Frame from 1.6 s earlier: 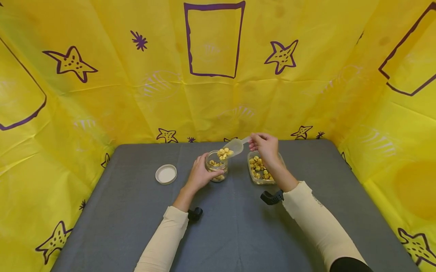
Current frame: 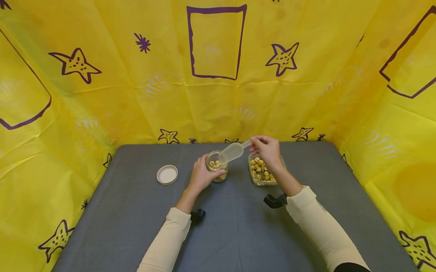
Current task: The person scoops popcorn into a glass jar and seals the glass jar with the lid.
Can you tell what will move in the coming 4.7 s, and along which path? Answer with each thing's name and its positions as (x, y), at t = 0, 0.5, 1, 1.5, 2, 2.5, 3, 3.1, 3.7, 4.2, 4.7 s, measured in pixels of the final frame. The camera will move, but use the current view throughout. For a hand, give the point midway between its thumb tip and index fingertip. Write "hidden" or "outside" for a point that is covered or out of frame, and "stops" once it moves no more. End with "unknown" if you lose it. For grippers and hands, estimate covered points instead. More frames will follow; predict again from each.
translucent plastic scoop: (233, 151) (235, 151) (242, 149) (249, 149) (254, 147) (261, 146) (265, 147) (266, 147) (273, 149) (276, 150) (278, 151)
left hand: (214, 164) (213, 163) (214, 159) (216, 156) (220, 155) (225, 155) (230, 156) (232, 156) (242, 160) (248, 165) (249, 169)
right hand: (249, 138) (252, 137) (260, 136) (269, 136) (276, 135) (283, 134) (288, 135) (289, 135) (295, 137) stops

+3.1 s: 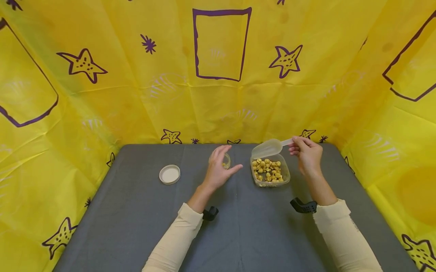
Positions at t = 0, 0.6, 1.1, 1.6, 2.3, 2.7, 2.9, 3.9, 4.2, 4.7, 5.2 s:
translucent plastic scoop: (269, 148) (276, 150) (278, 151) (280, 152) (282, 153) (280, 154) (278, 155) (275, 171) (276, 172) (276, 168) (277, 167)
left hand: (235, 157) (244, 161) (250, 166) (251, 170) (252, 172) stops
right hand: (292, 136) (298, 139) (299, 140) (299, 141) (296, 142) (293, 145) (290, 146) (287, 162) (289, 166) (293, 164) (296, 162)

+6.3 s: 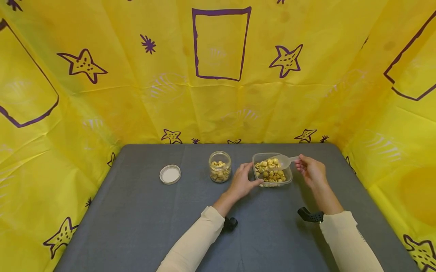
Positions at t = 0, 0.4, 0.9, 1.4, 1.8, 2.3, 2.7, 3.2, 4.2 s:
translucent plastic scoop: (279, 162) (278, 160) (275, 157) (271, 154) (267, 153) (263, 151) (258, 150) (252, 149) (240, 151)
left hand: (256, 172) (256, 169) (253, 167) (249, 163) (246, 161) unknown
right hand: (298, 156) (297, 153) (295, 150) (290, 146) (286, 145) (282, 143) (276, 142) (271, 141) (258, 142)

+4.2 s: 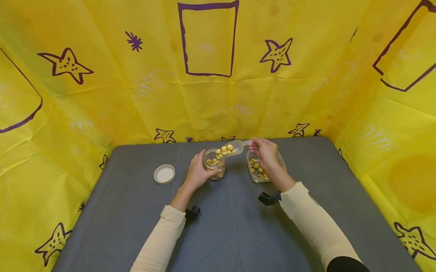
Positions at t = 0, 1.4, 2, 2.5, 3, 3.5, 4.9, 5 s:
translucent plastic scoop: (234, 148) (227, 144) (223, 149) (229, 148) (233, 147) (237, 146) (257, 148) (258, 148)
left hand: (210, 160) (210, 162) (210, 162) (210, 162) (209, 161) (209, 158) (224, 155) (226, 156)
right hand: (251, 138) (238, 130) (233, 135) (244, 134) (250, 132) (254, 131) (277, 135) (279, 135)

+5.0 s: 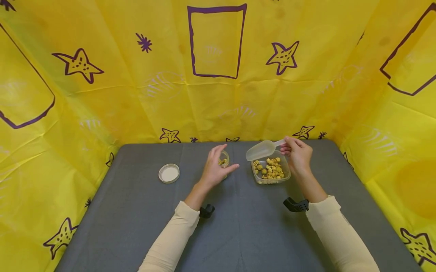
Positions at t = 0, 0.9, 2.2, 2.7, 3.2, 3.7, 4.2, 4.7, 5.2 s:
translucent plastic scoop: (263, 149) (273, 152) (282, 159) (277, 167) (274, 168) (275, 167) (277, 164) (277, 162) (277, 160)
left hand: (230, 156) (249, 167) (255, 172) stops
right hand: (284, 137) (294, 139) (288, 144) (289, 154) (286, 159) (291, 159) (295, 158) (296, 155) (296, 153)

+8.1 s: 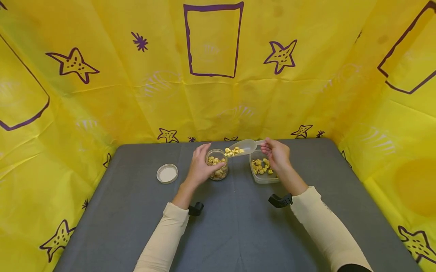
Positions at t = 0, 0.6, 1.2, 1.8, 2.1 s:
translucent plastic scoop: (244, 147) (238, 148) (233, 145) (226, 147) (225, 149)
right hand: (264, 138) (256, 137) (247, 132) (231, 139) (228, 144)

